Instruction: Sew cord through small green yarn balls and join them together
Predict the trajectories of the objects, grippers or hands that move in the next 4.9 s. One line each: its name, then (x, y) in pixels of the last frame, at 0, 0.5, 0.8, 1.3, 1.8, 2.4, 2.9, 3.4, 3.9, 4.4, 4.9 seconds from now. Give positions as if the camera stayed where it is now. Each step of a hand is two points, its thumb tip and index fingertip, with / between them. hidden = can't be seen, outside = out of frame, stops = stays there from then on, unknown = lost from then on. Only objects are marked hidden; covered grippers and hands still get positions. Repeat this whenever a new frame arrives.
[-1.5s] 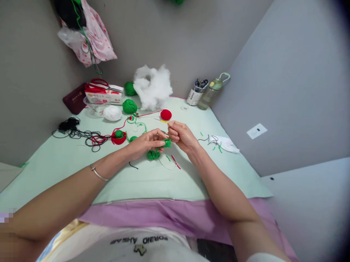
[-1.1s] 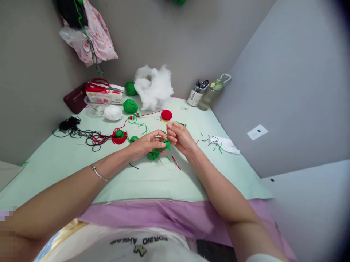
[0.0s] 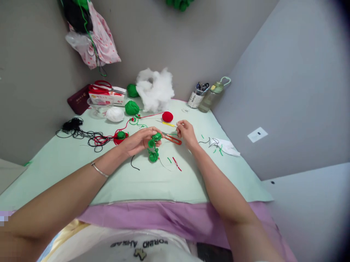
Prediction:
string of small green yarn balls: (154, 147) (151, 142) (150, 142) (150, 141) (152, 143) (153, 146) (154, 151) stops
orange thread snips: (172, 140) (172, 140) (172, 140) (174, 131) (162, 133) (163, 136) (173, 133) (175, 135) (177, 136) stops
left hand: (158, 133)/(160, 134) (152, 127)/(156, 127) (154, 128)/(157, 125) (158, 132)/(158, 119) (161, 137)/(163, 123) (162, 140)/(164, 125) (131, 105)/(129, 100) (120, 111)/(119, 108) (145, 134)/(142, 135) (142, 123)/(144, 124) (139, 122)/(138, 123)
right hand: (177, 124)/(178, 126) (205, 120)/(207, 122) (190, 125)/(190, 125) (180, 131)/(175, 133) (162, 132)/(164, 141) (161, 135)/(166, 144) (173, 133)/(174, 133) (167, 136)/(164, 136) (169, 135)/(165, 136) (159, 148)/(158, 143) (192, 121)/(189, 123)

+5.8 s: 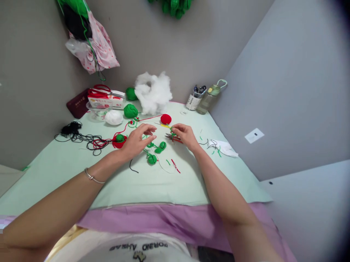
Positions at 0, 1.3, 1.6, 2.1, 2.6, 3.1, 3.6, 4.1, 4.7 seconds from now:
small red and green yarn piece: (173, 134) (180, 129) (179, 133) (177, 129) (163, 134) (164, 137) (156, 137) (156, 135) (157, 133)
left hand: (156, 136)/(156, 131) (159, 134)/(158, 141) (150, 125)/(151, 129) (153, 134)/(154, 131) (162, 140)/(158, 141) (164, 141)/(161, 138) (164, 140)/(159, 138) (162, 138)/(157, 136) (159, 135)/(155, 138)
right hand: (172, 129)/(170, 130) (181, 124)/(179, 126) (194, 124)/(192, 125) (177, 130)/(175, 127) (160, 134)/(162, 135) (161, 133)/(163, 133) (158, 134)/(161, 134) (169, 129)/(169, 121) (160, 138)/(161, 137)

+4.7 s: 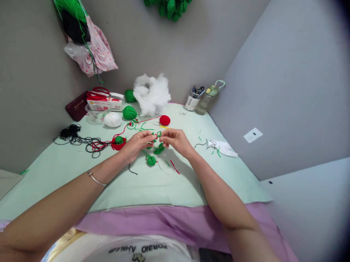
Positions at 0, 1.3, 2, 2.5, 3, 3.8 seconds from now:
small red and green yarn piece: (156, 135) (146, 146) hidden hidden hidden hidden
thin sewing needle with cord: hidden hidden hidden (167, 130) (158, 135) (157, 135)
left hand: (158, 136)/(153, 139) (157, 133)/(159, 138) (161, 140)/(166, 139) (158, 137)/(163, 134) (157, 138)/(163, 133) (155, 139)/(162, 139)
right hand: (158, 140)/(160, 138) (200, 127)/(203, 127) (197, 132)/(195, 132) (169, 134)/(167, 130) (158, 139)/(158, 138) (158, 137)/(156, 138)

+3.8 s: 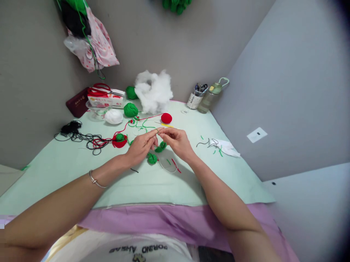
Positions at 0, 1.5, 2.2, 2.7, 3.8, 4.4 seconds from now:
left hand: (156, 137)/(164, 137) (155, 137)/(162, 134) (155, 140)/(164, 138) (155, 136)/(157, 138) (154, 133)/(152, 135) (156, 134)/(153, 136)

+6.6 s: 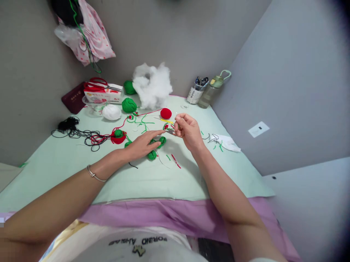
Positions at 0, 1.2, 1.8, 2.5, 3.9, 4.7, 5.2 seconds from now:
string of small green yarn balls: (154, 151) (158, 145) (156, 147) (149, 147) stops
small red and green yarn piece: (166, 127) (169, 140) (162, 150) (163, 153) (163, 151) stops
thin sewing needle with cord: (174, 122) (168, 124) (159, 129) hidden hidden hidden hidden
left hand: (161, 143)/(167, 132) (161, 132)/(156, 135) (158, 131)/(155, 134) (84, 68)/(91, 64) (76, 90)/(80, 89) (84, 89)/(87, 88) (82, 88)/(85, 89)
right hand: (176, 116)/(177, 120) (169, 121)/(170, 124) (163, 131)/(158, 130) (159, 135)/(157, 137) (161, 134)/(158, 137) stops

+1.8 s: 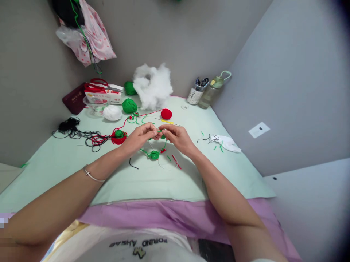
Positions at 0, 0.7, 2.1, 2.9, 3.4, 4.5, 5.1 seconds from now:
string of small green yarn balls: (157, 148) (150, 148) stops
left hand: (159, 131)/(156, 135) (85, 69)/(92, 65) (77, 91)/(81, 90) (85, 90)/(88, 89) (83, 89)/(86, 90) (108, 83)/(109, 78) (145, 115)/(145, 115)
right hand: (164, 131)/(158, 131) (159, 136)/(158, 138) (161, 135)/(159, 137) stops

